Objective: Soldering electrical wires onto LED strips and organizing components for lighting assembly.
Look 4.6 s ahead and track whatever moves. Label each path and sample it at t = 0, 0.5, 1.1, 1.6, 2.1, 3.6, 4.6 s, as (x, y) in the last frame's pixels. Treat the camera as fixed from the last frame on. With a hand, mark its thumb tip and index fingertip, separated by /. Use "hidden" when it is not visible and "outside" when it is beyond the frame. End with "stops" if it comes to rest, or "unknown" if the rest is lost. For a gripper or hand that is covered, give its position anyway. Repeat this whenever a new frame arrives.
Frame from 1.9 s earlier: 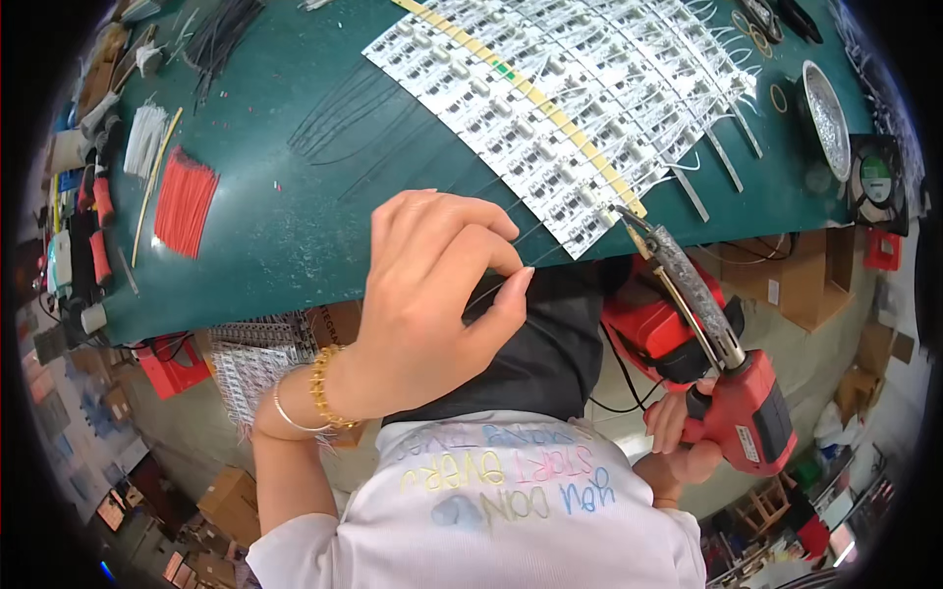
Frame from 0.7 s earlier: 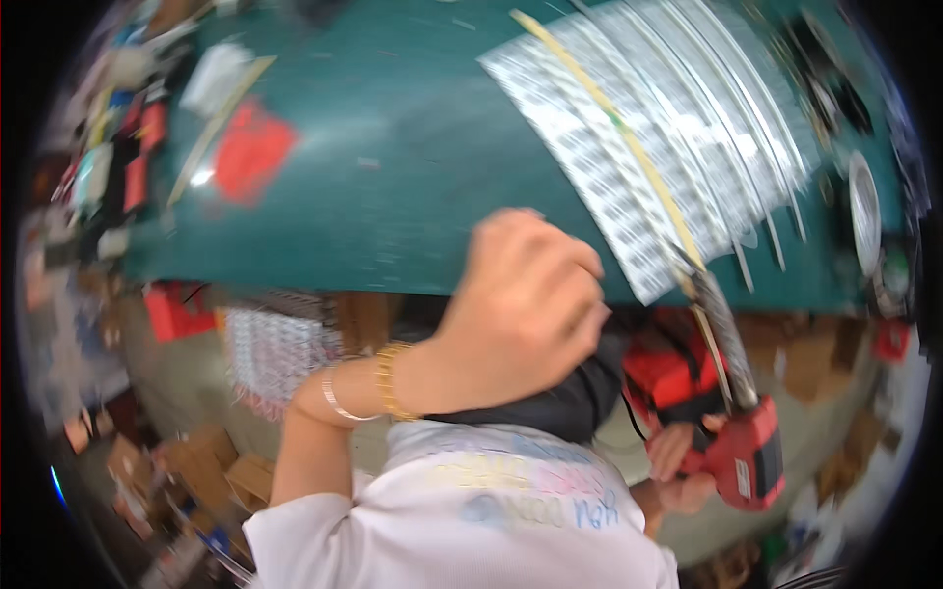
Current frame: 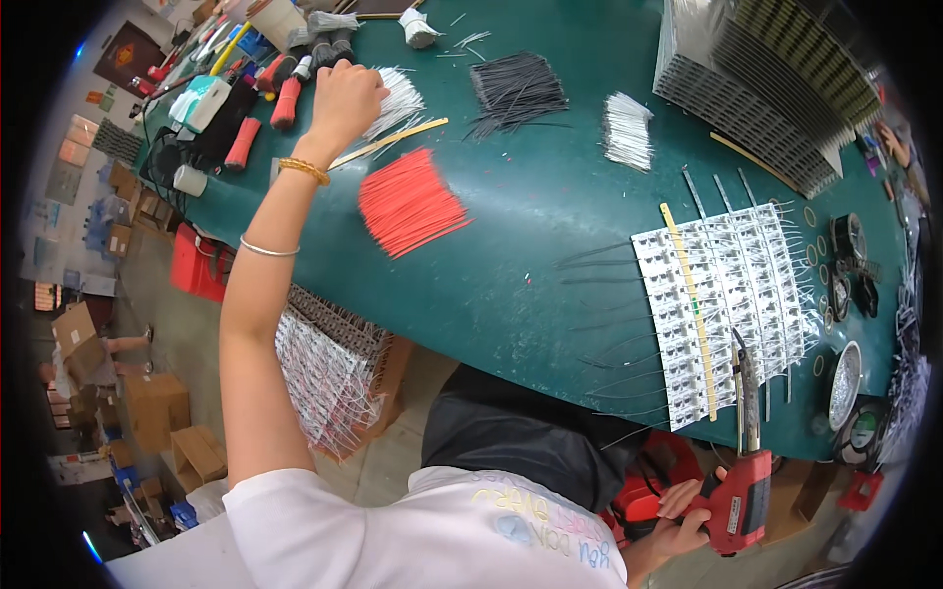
red soldering gun: (747, 468) (746, 454) (767, 456) (745, 389) (722, 382) (719, 404) (722, 431)
small bunch of white wires: hidden (385, 101) (545, 182) (601, 245) (593, 254) (597, 278) (595, 293)
left hand: (382, 91)/(373, 91) (380, 91)/(371, 90) (536, 185)/(523, 192) (613, 245)/(597, 245) (611, 249)/(599, 248) (611, 272)/(599, 273) (620, 287)/(603, 289)
right hand: (709, 517)/(727, 464) (711, 502)/(727, 451) (712, 519)/(746, 448) (714, 456)/(710, 398) (691, 452)/(686, 413) (683, 466)/(676, 425) (685, 497)/(686, 439)

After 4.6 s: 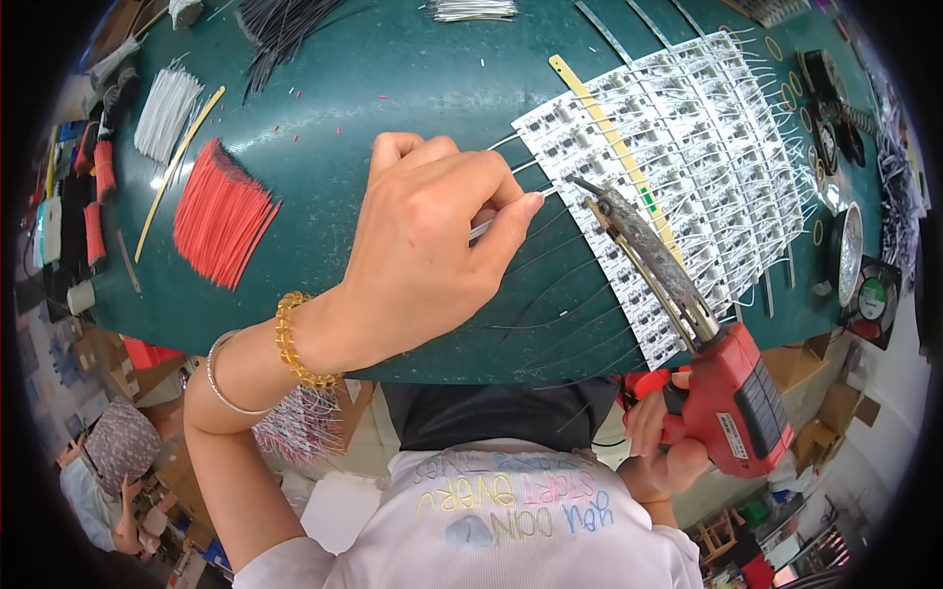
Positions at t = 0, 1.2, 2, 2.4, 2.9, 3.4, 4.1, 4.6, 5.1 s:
red soldering gun: (722, 358) (717, 359) (723, 365) (724, 382) (713, 379) (728, 381) (713, 397) (718, 406) (731, 416)
small bunch of white wires: (489, 225) (499, 226) (505, 223) (518, 253) (516, 252) (498, 248) (548, 263) (557, 263) (551, 287)
left hand: (526, 203)/(500, 216) (524, 206)/(509, 215) (525, 206)/(514, 216) (535, 234)/(528, 239) (532, 231)/(523, 238) (529, 233)/(521, 236) (544, 253)/(544, 255) (546, 255)/(546, 257) (563, 281)/(562, 282)
right hand: (686, 463)/(677, 363) (684, 468)/(671, 366) (685, 463)/(679, 363) (700, 476)/(685, 376) (674, 480)/(670, 392) (700, 481)/(685, 374) (686, 471)/(657, 432) (685, 488)/(680, 391) (699, 505)/(695, 403)

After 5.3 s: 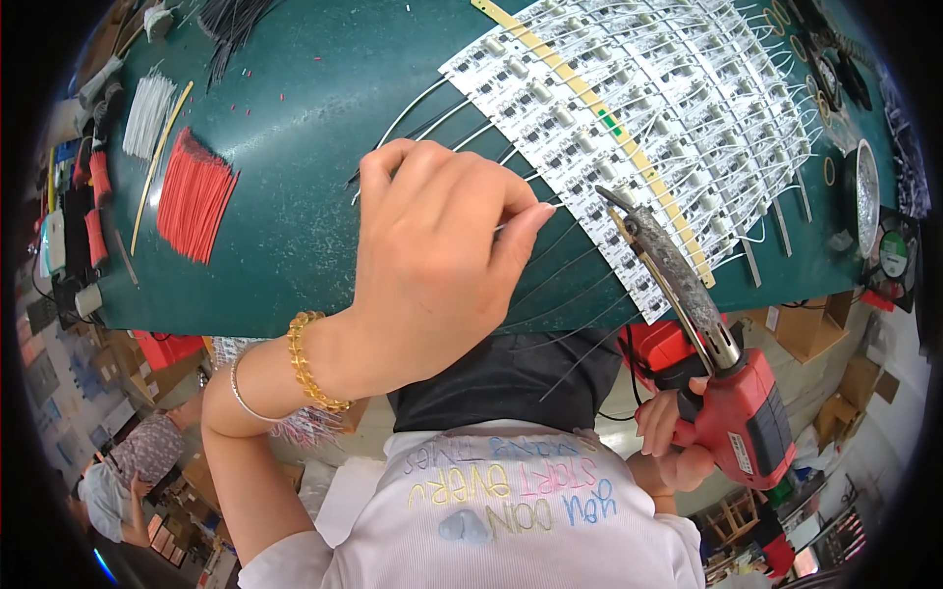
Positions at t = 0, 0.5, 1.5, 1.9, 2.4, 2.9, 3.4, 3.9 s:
red soldering gun: (737, 380) (722, 380) (726, 381) (745, 376) (739, 369) (724, 364) (730, 362) (723, 367)
small bunch of white wires: (508, 224) (551, 208) stops
right hand: (705, 488)/(694, 366) (673, 480)/(671, 381) (686, 478)/(679, 363) (708, 472)/(689, 360) (707, 463)/(692, 355) (689, 448)/(670, 406) (700, 458)/(668, 411) (697, 457)/(671, 386)

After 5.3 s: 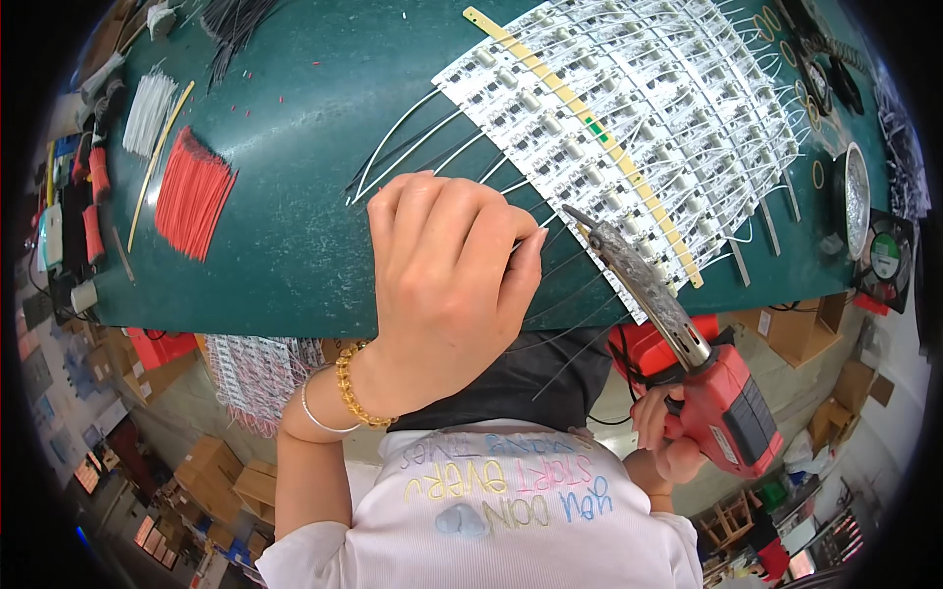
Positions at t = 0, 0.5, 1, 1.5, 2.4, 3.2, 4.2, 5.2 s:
red soldering gun: (710, 375) (724, 380) (717, 388) (721, 380) (713, 256) (689, 235) (690, 237) (704, 249)
white wire: (385, 138) (385, 138) (385, 138) (385, 138) (410, 103) (420, 107) (415, 118) (416, 119)
left hand: (519, 234)/(521, 233) (517, 233)/(518, 232) (532, 252)/(539, 238) (498, 232)/(506, 212) (419, 91)/(410, 102) (428, 102)/(413, 117) (431, 105)/(413, 121) (430, 106)/(408, 124)
right hand: (684, 461)/(673, 386) (693, 471)/(682, 366) (688, 476)/(678, 372) (688, 472)/(675, 384) (661, 401)/(649, 271) (645, 375)/(642, 262) (659, 381)/(643, 283) (670, 395)/(649, 276)

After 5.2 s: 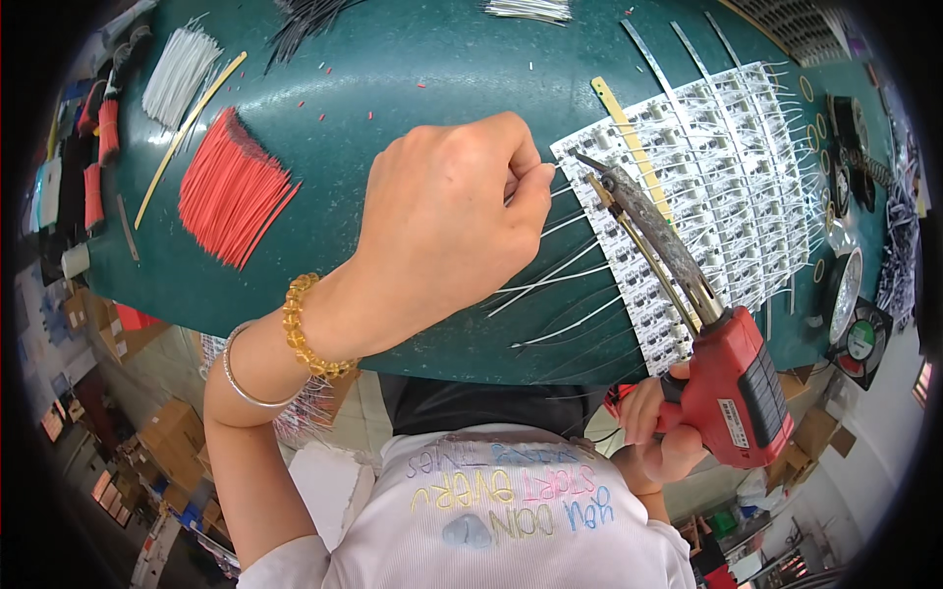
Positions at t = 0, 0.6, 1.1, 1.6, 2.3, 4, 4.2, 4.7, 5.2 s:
red soldering gun: (723, 342) (726, 342) (724, 343) (719, 338) (720, 336) (707, 356) (710, 353) (717, 369) (718, 366)
white wire: (519, 180) (518, 179) (519, 180) (520, 179) (520, 181) (555, 170) stops
white wire: (560, 191) (560, 191) (560, 191) (560, 191) (560, 191) (519, 199) (526, 200) (517, 208) (516, 211)
left hand: (534, 169)/(508, 182) (536, 167)/(511, 179) (536, 169)/(510, 182) (539, 168)/(512, 181) (540, 170)/(512, 181) (543, 188)/(521, 183) (544, 187)/(527, 188) stops
right hand: (681, 450)/(673, 348) (671, 445)/(676, 355) (672, 444)/(676, 348) (677, 442)/(672, 358) (670, 437)/(678, 358) (666, 457)/(676, 362) (659, 449)/(672, 357) (655, 459)/(673, 368) (655, 458)/(673, 363)

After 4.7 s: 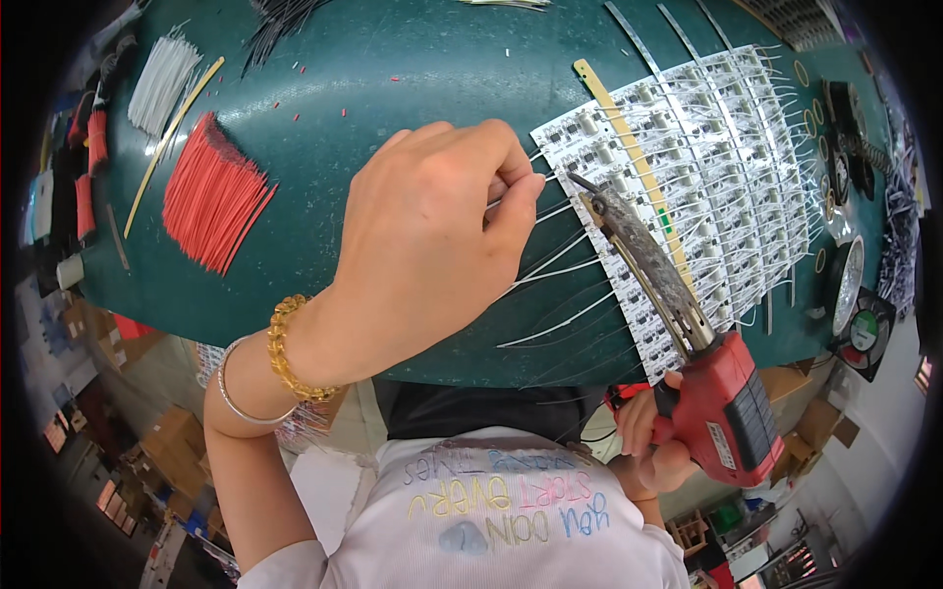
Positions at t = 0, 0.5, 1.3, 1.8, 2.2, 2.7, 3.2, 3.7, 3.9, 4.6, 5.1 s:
red soldering gun: (716, 365) (717, 362) (712, 359) (706, 366) (719, 375) (732, 377) (713, 379) (699, 371) (700, 373) (700, 370) (698, 378)
white wire: (498, 202) (497, 205) (499, 210) (499, 211) (500, 212) (550, 187) stops
white wire: (550, 216) (550, 216) (550, 216) (550, 216) (550, 216) (550, 216) (531, 214) (514, 233) (512, 234) (519, 242) (514, 246)
left hand: (522, 183)/(509, 183) (523, 185)/(510, 186) (525, 189)/(511, 193) (527, 190)/(508, 196) (528, 190)/(508, 196) (525, 211)/(532, 195) (521, 218)/(524, 212) (534, 214)/(526, 217) (536, 215)/(528, 219) (535, 220)/(526, 229) (536, 219)/(527, 227)
right hand: (653, 461)/(671, 364) (653, 460)/(670, 360) (656, 454)/(667, 373) (659, 457)/(667, 376) (666, 468)/(672, 367) (684, 468)/(684, 364) (673, 470)/(672, 366) (655, 456)/(663, 364) (658, 463)/(662, 366) (651, 456)/(661, 382) (648, 459)/(667, 386)

